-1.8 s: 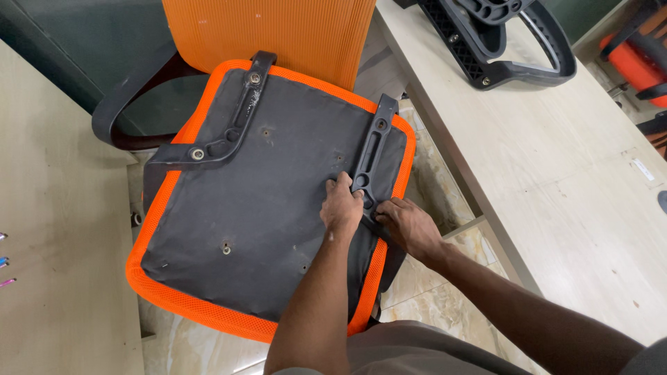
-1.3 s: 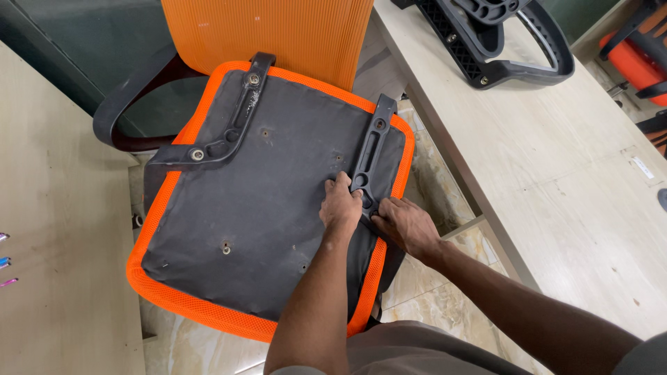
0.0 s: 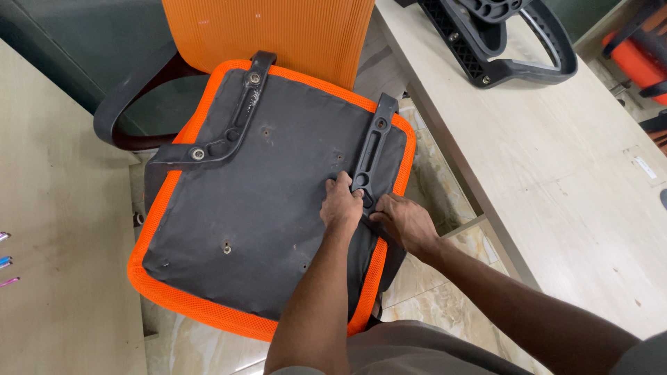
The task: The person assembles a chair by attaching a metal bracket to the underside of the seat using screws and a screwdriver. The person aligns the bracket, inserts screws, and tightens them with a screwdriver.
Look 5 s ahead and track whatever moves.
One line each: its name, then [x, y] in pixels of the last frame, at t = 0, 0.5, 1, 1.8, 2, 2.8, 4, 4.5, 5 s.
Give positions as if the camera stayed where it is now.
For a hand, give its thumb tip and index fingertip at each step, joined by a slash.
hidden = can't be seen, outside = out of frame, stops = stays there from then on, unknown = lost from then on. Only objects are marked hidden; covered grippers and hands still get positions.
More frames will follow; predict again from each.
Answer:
left hand: [361, 190]/[349, 183] [361, 191]/[349, 182] [360, 191]/[349, 183] [361, 191]/[349, 182] [360, 191]/[349, 183] [363, 189]/[351, 182] [574, 274]/[569, 269] outside outside
right hand: [374, 216]/[384, 213] [382, 222]/[383, 209] [374, 219]/[377, 204] [377, 218]/[385, 213] [376, 221]/[371, 211] [381, 219]/[380, 209] [597, 295]/[593, 282] outside outside

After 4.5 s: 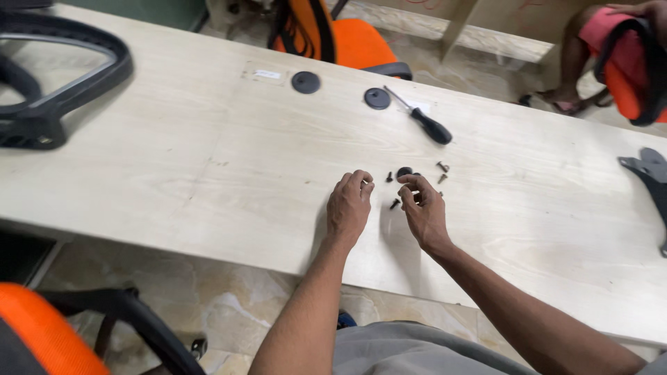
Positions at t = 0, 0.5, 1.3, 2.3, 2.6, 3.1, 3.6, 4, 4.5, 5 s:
dark metal screw: [443, 167] [443, 167] [428, 143] [28, 281] outside outside outside outside outside hidden
left hand: [372, 185]/[367, 181] [392, 184]/[387, 168] [356, 192]/[353, 179] outside outside outside outside outside outside outside
right hand: [402, 189]/[399, 183] [453, 173]/[456, 166] [428, 145]/[423, 140] outside outside outside outside outside outside outside

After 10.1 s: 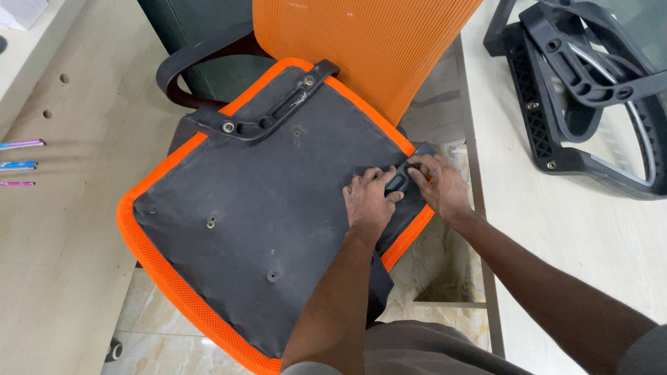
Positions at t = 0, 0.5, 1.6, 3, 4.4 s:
black-handled screwdriver: hidden hidden hidden outside [469, 283]
dark metal screw: [411, 166] [410, 166] [414, 179] stops
left hand: [401, 198]/[393, 169] [401, 196]/[394, 170] [399, 199]/[392, 169] outside [398, 297]/[381, 264]
right hand: [409, 173]/[412, 164] [408, 169]/[414, 166] [442, 182]/[445, 174] outside [508, 256]/[491, 252]

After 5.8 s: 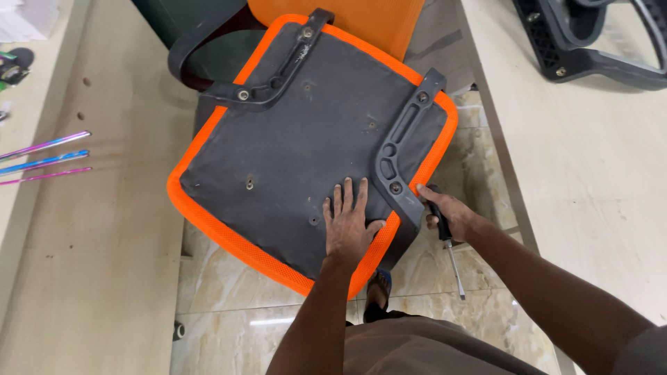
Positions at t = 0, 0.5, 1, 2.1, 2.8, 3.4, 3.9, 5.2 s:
black-handled screwdriver: [446, 237] [430, 237] [449, 174] [425, 176] [405, 167] [409, 164] [419, 164] [410, 163]
orange-edged chair seat with black underside: [313, 154] [301, 161] [297, 159] [289, 158] stops
left hand: [383, 223]/[362, 179] [379, 213]/[374, 171] [367, 220]/[381, 182] stops
right hand: [419, 185]/[423, 201] [403, 187]/[410, 202] [482, 136]/[478, 138] [474, 139]/[457, 157] [437, 133]/[422, 155] [435, 123]/[422, 142] [429, 139]/[454, 113] [413, 146]/[438, 127]

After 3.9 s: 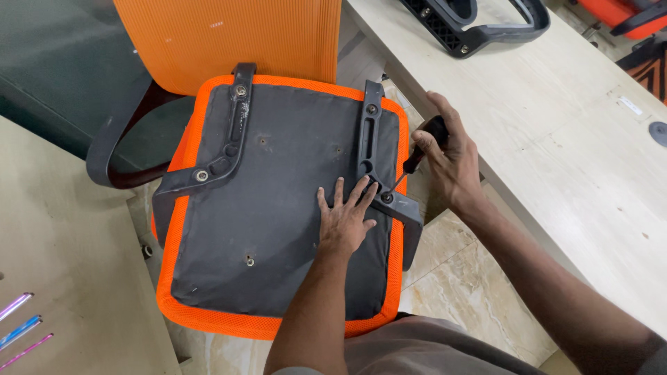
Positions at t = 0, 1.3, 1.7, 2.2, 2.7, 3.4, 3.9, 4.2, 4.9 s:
black-handled screwdriver: [414, 160] [407, 163] [405, 164] [410, 167] stops
right hand: [415, 136]/[425, 106] [404, 147]/[417, 123] [406, 143]/[413, 122] [410, 153]/[423, 131] [415, 152]/[418, 133] [412, 147]/[423, 131] [408, 162]/[418, 140] [409, 155]/[411, 136] [415, 153]/[422, 133]

